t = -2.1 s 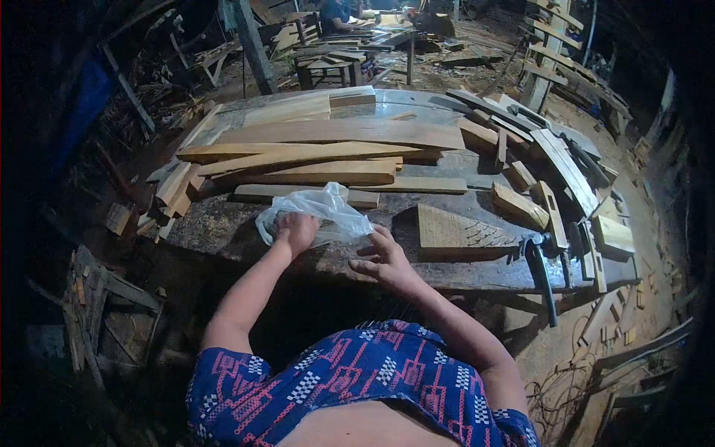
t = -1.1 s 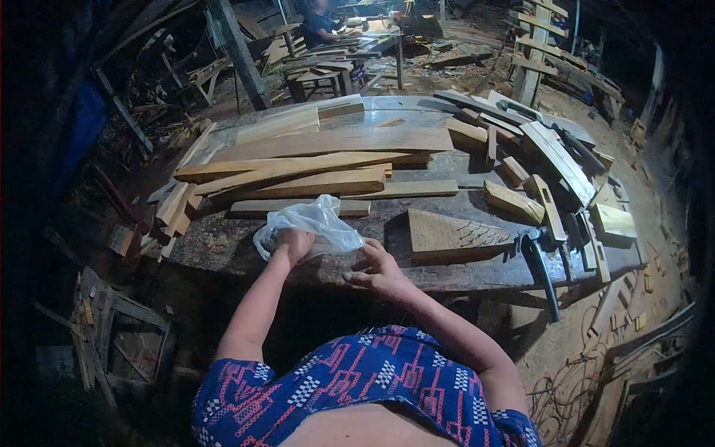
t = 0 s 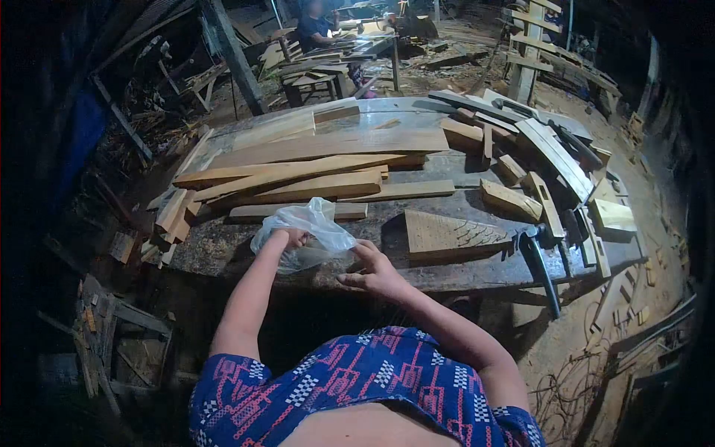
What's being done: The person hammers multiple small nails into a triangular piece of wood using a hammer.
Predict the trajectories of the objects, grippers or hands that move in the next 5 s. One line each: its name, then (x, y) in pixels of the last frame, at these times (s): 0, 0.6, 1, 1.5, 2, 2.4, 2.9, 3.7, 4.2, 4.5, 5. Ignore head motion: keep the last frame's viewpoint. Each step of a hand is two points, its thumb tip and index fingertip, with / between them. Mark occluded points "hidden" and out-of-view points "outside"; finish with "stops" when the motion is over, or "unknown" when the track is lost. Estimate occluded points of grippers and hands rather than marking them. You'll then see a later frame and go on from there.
translucent plastic bag: (305, 230) (303, 229) (303, 229) (302, 224) (301, 216) (298, 212) (303, 210) (307, 217) (290, 238) stops
handful of small nails: hidden hidden hidden (303, 235) (300, 237) (297, 242) (291, 248) (292, 258) (342, 268) (370, 261) (412, 250)
left hand: (312, 229)/(312, 233) (288, 211)/(300, 209) (288, 212)/(299, 212) (297, 221)/(302, 221) (298, 218)/(301, 219) (294, 220)/(296, 228) (286, 221)/(290, 228) (285, 232)/(293, 237) (331, 244)/(347, 241) (365, 234)/(383, 233) (404, 231)/(422, 231)
right hand: (343, 277)/(344, 244) (340, 275)/(342, 242) (338, 273)/(340, 239) (335, 266)/(339, 232) (328, 258)/(337, 222) (325, 251)/(336, 214) (324, 246)/(338, 213) (335, 253)/(345, 223) (363, 254)/(359, 238) (389, 269)/(376, 250) (453, 274)/(456, 259)

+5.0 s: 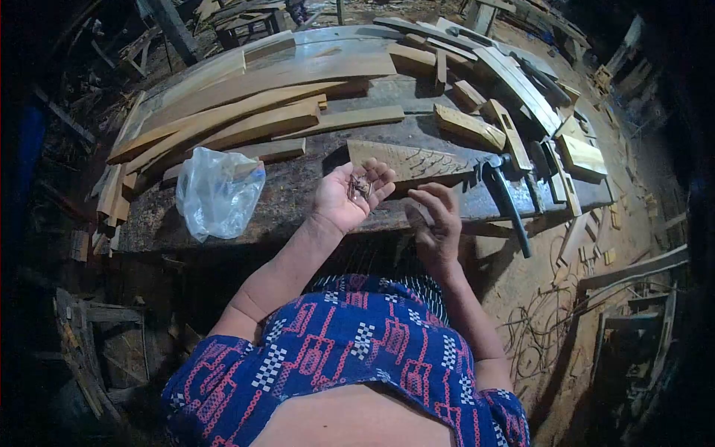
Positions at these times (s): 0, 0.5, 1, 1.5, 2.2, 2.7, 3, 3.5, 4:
handful of small nails: (361, 187) (379, 191) (385, 197) (388, 203) hidden hidden hidden hidden hidden
small nail: hidden hidden hidden (412, 183) (415, 200) (411, 169) stops
left hand: (350, 165)/(371, 163) (363, 167)/(388, 165) (380, 170)/(406, 171) (386, 180)/(404, 180) (415, 212)/(422, 209) (410, 172)/(406, 173) stops
right hand: (412, 211)/(414, 195) (397, 206)/(401, 185) (398, 203)/(401, 186) (413, 191)/(419, 189) (420, 201)/(428, 201) (494, 187)/(510, 174) (490, 195)/(508, 179) stops

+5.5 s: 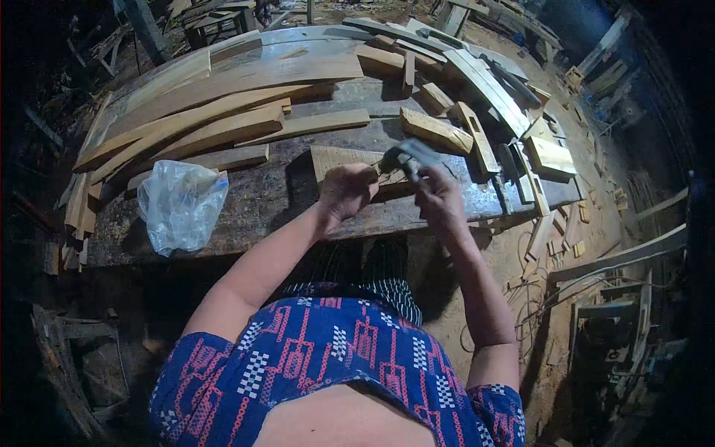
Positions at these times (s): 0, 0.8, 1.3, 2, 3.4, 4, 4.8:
claw hammer: (413, 170) (433, 166) (413, 169) (415, 165) (413, 152) (398, 166) (413, 164)
left hand: (376, 182)/(371, 180) (368, 180)/(365, 178) (353, 164)/(354, 159) (353, 166)/(353, 161) (354, 167)/(356, 163) (352, 163)/(352, 161) (352, 163)/(351, 160)
right hand: (413, 180)/(414, 176) (428, 175)/(428, 171) (413, 178)/(413, 178) (412, 173)/(412, 167) (405, 163)/(407, 163) (395, 170)/(401, 172) (408, 169)/(408, 174)

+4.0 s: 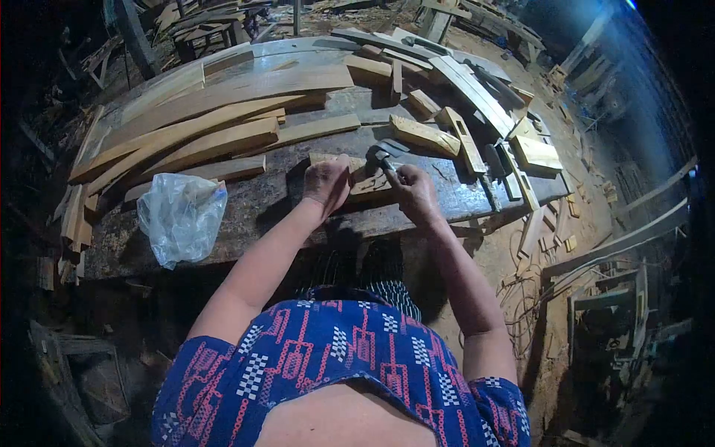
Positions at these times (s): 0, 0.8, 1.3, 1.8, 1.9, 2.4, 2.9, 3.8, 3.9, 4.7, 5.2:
claw hammer: (390, 170) (404, 167) (388, 172) (409, 159) (438, 158) (452, 183) (458, 197) (458, 197) (458, 197) (458, 197) (454, 188)
handful of small nails: hidden hidden hidden hidden hidden (345, 194) (361, 203) (366, 212) (367, 215) hidden hidden
small nail: hidden hidden hidden hidden hidden hidden hidden (371, 206) (376, 208) (378, 207) (373, 171)
left hand: (345, 169)/(344, 167) (345, 169)/(343, 167) (350, 166)/(346, 169) (344, 162)/(348, 153) (332, 156)/(337, 152) (333, 164)/(363, 171) (339, 168)/(376, 179) (359, 181)/(388, 190) (366, 186)/(388, 191) (377, 213)/(380, 213) (370, 171)/(367, 170)
right hand: (387, 174)/(392, 176) (399, 172)/(399, 177) (386, 172)/(393, 176) (404, 164)/(401, 165) (432, 162)/(432, 163) (451, 190)/(457, 181) (410, 193)/(415, 181) (379, 213)/(381, 208) (381, 212)/(385, 210) (383, 209)/(390, 206) (444, 199)/(456, 184)

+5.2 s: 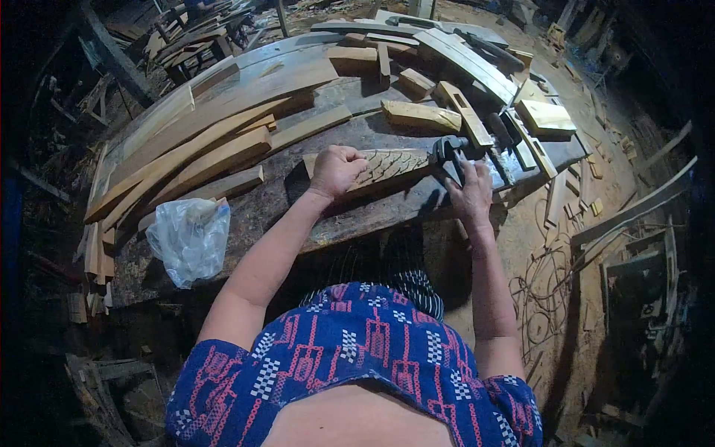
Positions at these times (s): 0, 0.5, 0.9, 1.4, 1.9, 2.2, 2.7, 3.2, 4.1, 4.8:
claw hammer: (457, 168) (456, 167) (461, 165) (401, 144) (395, 138) (396, 154) (383, 142) (383, 164) (386, 148) (374, 159)
left hand: (364, 163)/(362, 163) (365, 164)/(363, 163) (368, 165)/(364, 162) (369, 168)/(360, 167) (367, 169)/(364, 167) (363, 171)/(362, 168) (345, 161)/(335, 162) (341, 163)/(337, 163) (319, 160)/(320, 158) (319, 160)/(319, 159)
right hand: (449, 181)/(459, 162) (453, 183)/(466, 167) (462, 176)/(468, 175) (405, 166)/(404, 152) (400, 157)/(397, 137) (403, 171)/(401, 155) (392, 164)/(390, 143) (399, 180)/(396, 159) (397, 167)/(392, 143) (385, 178)/(381, 162)

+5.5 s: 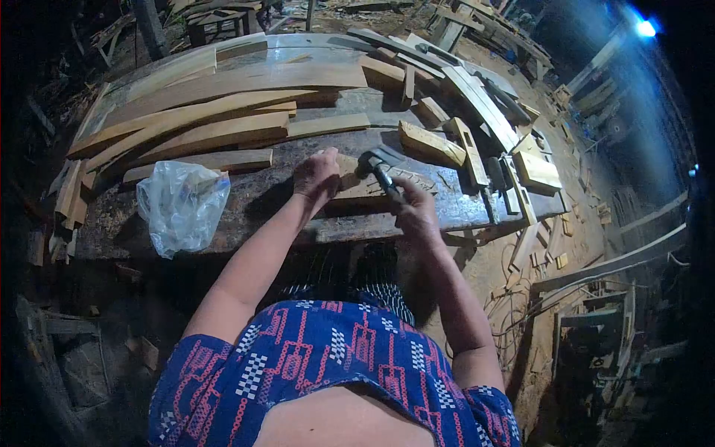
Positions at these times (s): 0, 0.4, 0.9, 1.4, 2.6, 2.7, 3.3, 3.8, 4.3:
claw hammer: (384, 180) (386, 179) (403, 171) (394, 174) (456, 190) (454, 192) (461, 201) stops
handful of small nails: hidden hidden hidden hidden (352, 203) (356, 205) (363, 212) (366, 215) hidden
small nail: hidden hidden hidden hidden hidden hidden (371, 211) (398, 209) (390, 216)
left hand: (332, 158)/(332, 158) (335, 158)/(334, 157) (334, 160)/(333, 160) (333, 160)/(333, 158) (331, 168)/(366, 178) (334, 169)/(369, 181) (342, 171)/(385, 189) (354, 175)/(391, 192) (387, 222)/(389, 219)
right hand: (389, 194)/(389, 180) (393, 197)/(389, 185) (408, 189)/(404, 173) (396, 189)/(396, 173) (455, 200)/(461, 188) (443, 198)/(451, 185) (375, 223)/(375, 211) (394, 210)/(399, 208) (393, 216)/(399, 215)

